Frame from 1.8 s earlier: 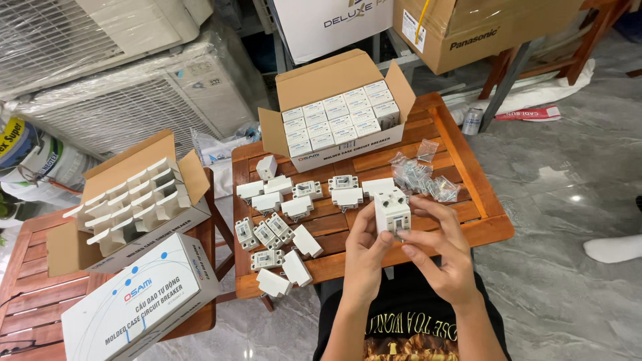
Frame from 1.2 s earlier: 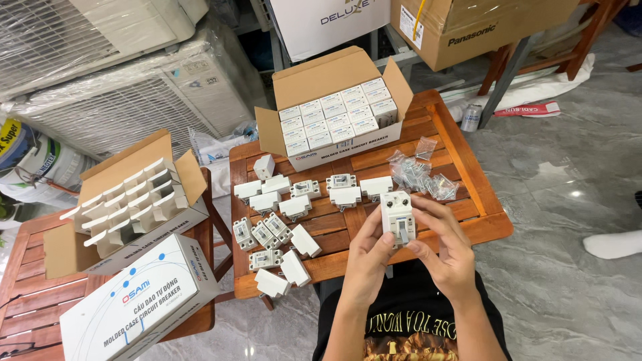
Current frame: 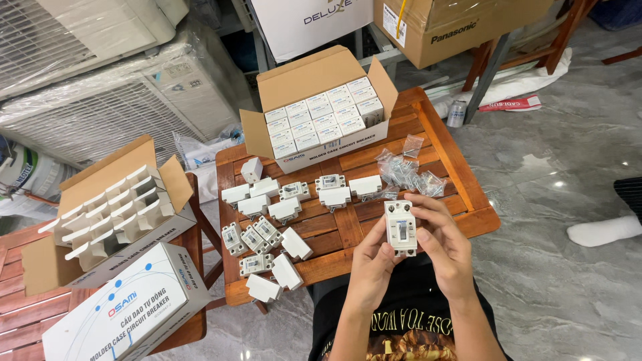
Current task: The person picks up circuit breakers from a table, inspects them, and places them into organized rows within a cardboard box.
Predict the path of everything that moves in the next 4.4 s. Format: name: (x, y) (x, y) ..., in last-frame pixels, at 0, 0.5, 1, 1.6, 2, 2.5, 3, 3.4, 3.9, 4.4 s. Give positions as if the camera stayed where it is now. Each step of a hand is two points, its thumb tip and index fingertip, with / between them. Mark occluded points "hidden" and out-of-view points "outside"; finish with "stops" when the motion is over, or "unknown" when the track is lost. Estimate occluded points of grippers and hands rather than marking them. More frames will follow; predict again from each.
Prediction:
left hand: (392, 246)/(395, 212) (382, 237)/(388, 207) (390, 240)/(394, 210) (395, 247)/(399, 215) (393, 246)/(398, 214) (391, 247)/(395, 216) (393, 250)/(394, 217) (389, 247)/(391, 217) (379, 242)/(383, 213) (381, 241)/(390, 215)
right hand: (421, 231)/(412, 214) (409, 239)/(401, 206) (411, 242)/(404, 212) (411, 242)/(406, 212) (411, 246)/(404, 216) (407, 251)/(402, 231) (408, 253)/(405, 237) (407, 251)/(401, 246) (406, 252)/(403, 220) (409, 246)/(408, 221)

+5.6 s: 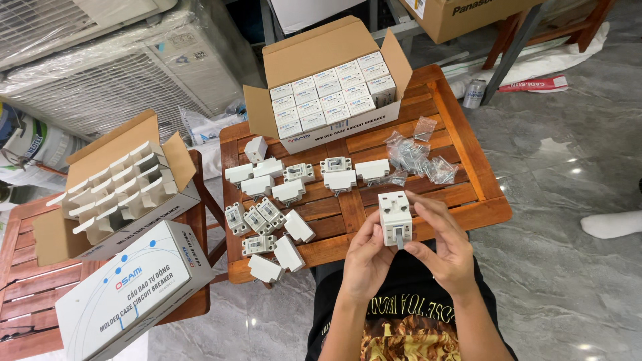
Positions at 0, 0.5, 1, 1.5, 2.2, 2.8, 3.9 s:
white circuit breaker: (395, 218) (413, 223) (407, 218) (402, 217) (397, 216) stops
left hand: (378, 226)/(393, 206) (397, 232)/(410, 208) (390, 227)/(406, 207) (385, 228)/(402, 207) (379, 227)/(390, 204) (382, 235)/(377, 206) (382, 235)/(378, 209)
right hand: (407, 244)/(412, 208) (423, 237)/(424, 215) (425, 222)/(416, 204) (413, 238)/(410, 206) (402, 240)/(394, 236) (409, 231)/(412, 204) (407, 232)/(413, 207)

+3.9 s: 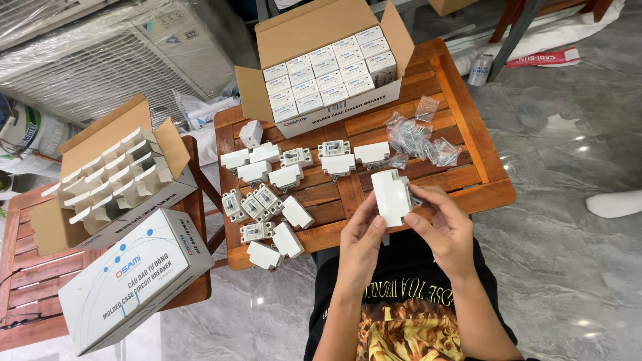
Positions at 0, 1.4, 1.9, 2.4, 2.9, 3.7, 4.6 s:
white circuit breaker: (391, 197) (398, 199) (398, 197) (399, 199) (406, 196) (411, 197) (423, 198)
left hand: (380, 219)/(376, 192) (404, 228)/(386, 190) (405, 225)/(378, 186) (406, 225)/(376, 187) (408, 226)/(387, 189) (408, 228)/(392, 194) (417, 232)/(412, 195)
right hand: (406, 216)/(411, 190) (419, 215)/(409, 184) (417, 213)/(410, 182) (421, 206)/(404, 185) (425, 204)/(412, 175) (425, 214)/(418, 180) (442, 197)/(411, 191)

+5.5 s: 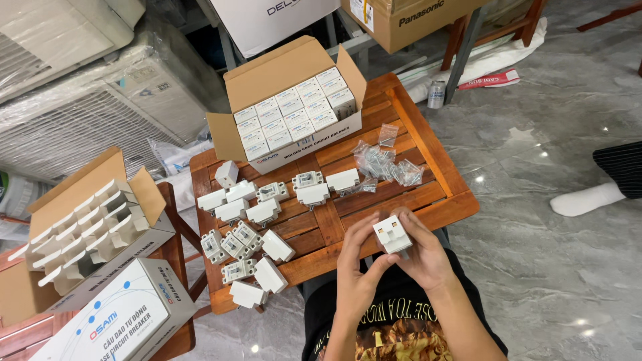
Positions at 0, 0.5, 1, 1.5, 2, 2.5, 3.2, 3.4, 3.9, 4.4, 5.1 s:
white circuit breaker: (392, 235) (391, 235) (380, 225) (378, 222) (381, 219) (382, 206) (371, 204) (368, 205) (381, 202) (374, 218) (363, 224)
small white breaker box: (29, 259) (29, 259) (29, 259) (29, 259) (29, 259) (19, 258) (32, 269) (18, 272) (149, 223) (356, 228) (360, 221)
left hand: (395, 254)/(380, 221) (390, 252)/(381, 223) (382, 243)/(368, 217) (379, 241)/(368, 217) (336, 264)/(336, 242) (46, 270)/(39, 262) (46, 281)/(43, 250) (34, 280)/(27, 265) (151, 239)/(129, 236) (363, 239)/(355, 219) (365, 241)/(354, 218)
right hand: (401, 216)/(395, 224) (400, 215)/(387, 216) (398, 220)/(385, 219) (380, 237)/(382, 213) (387, 225)/(386, 206) (392, 211)/(392, 195) (373, 209)/(376, 195) (371, 210)/(372, 195) (386, 206)/(387, 189) (377, 231)/(375, 205) (367, 237)/(363, 215)

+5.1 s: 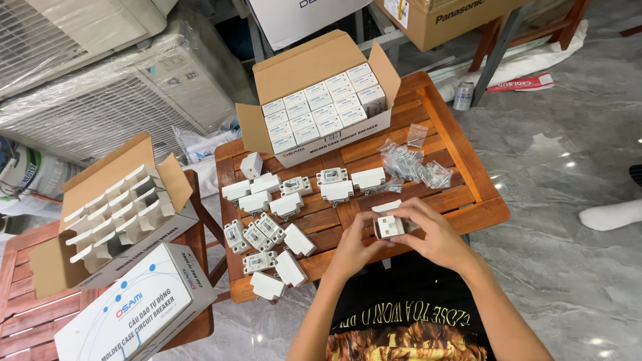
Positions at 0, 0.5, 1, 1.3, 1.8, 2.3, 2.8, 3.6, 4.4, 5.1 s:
small plastic bag of screws: (437, 175) (437, 175) (437, 175) (437, 175) (436, 172) (436, 175) (441, 169) (407, 219) (380, 227) hidden
left hand: (389, 243)/(379, 218) (390, 243)/(382, 218) (389, 244)/(379, 220) (387, 245)/(377, 219) (380, 245)/(362, 215) (358, 253)/(347, 227) (372, 244)/(366, 221) (395, 224)/(404, 213) (374, 239)/(366, 228) (373, 240)/(372, 227)
right hand: (392, 239)/(389, 216) (393, 242)/(388, 220) (388, 239)/(384, 217) (399, 233)/(395, 211) (429, 172)/(443, 160) (434, 170)/(438, 156) (439, 162)/(431, 159) (406, 234)/(402, 227) (390, 220)/(391, 223) (403, 228)/(400, 221)

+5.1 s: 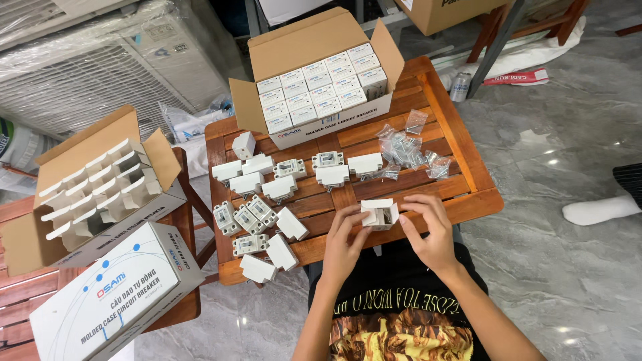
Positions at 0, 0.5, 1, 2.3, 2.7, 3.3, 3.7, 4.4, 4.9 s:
small white breaker box: (378, 215) (376, 217) (374, 219) (382, 75) (377, 85) (373, 85) (372, 95) (372, 95) hidden
left hand: (369, 226)/(368, 212) (366, 227)/(361, 215) (367, 229)/(370, 224) (355, 133)/(335, 100) (362, 137)/(350, 108) (357, 136)/(348, 109) (356, 136)/(346, 109) (240, 129)/(239, 120) (272, 114)/(258, 103)
right hand: (400, 215)/(397, 207) (383, 224)/(389, 211) (382, 226)/(379, 222) (386, 90)/(387, 59) (378, 88)/(368, 69) (370, 106)/(370, 77) (359, 124)/(366, 85) (392, 70)/(378, 65) (375, 85)/(374, 60)

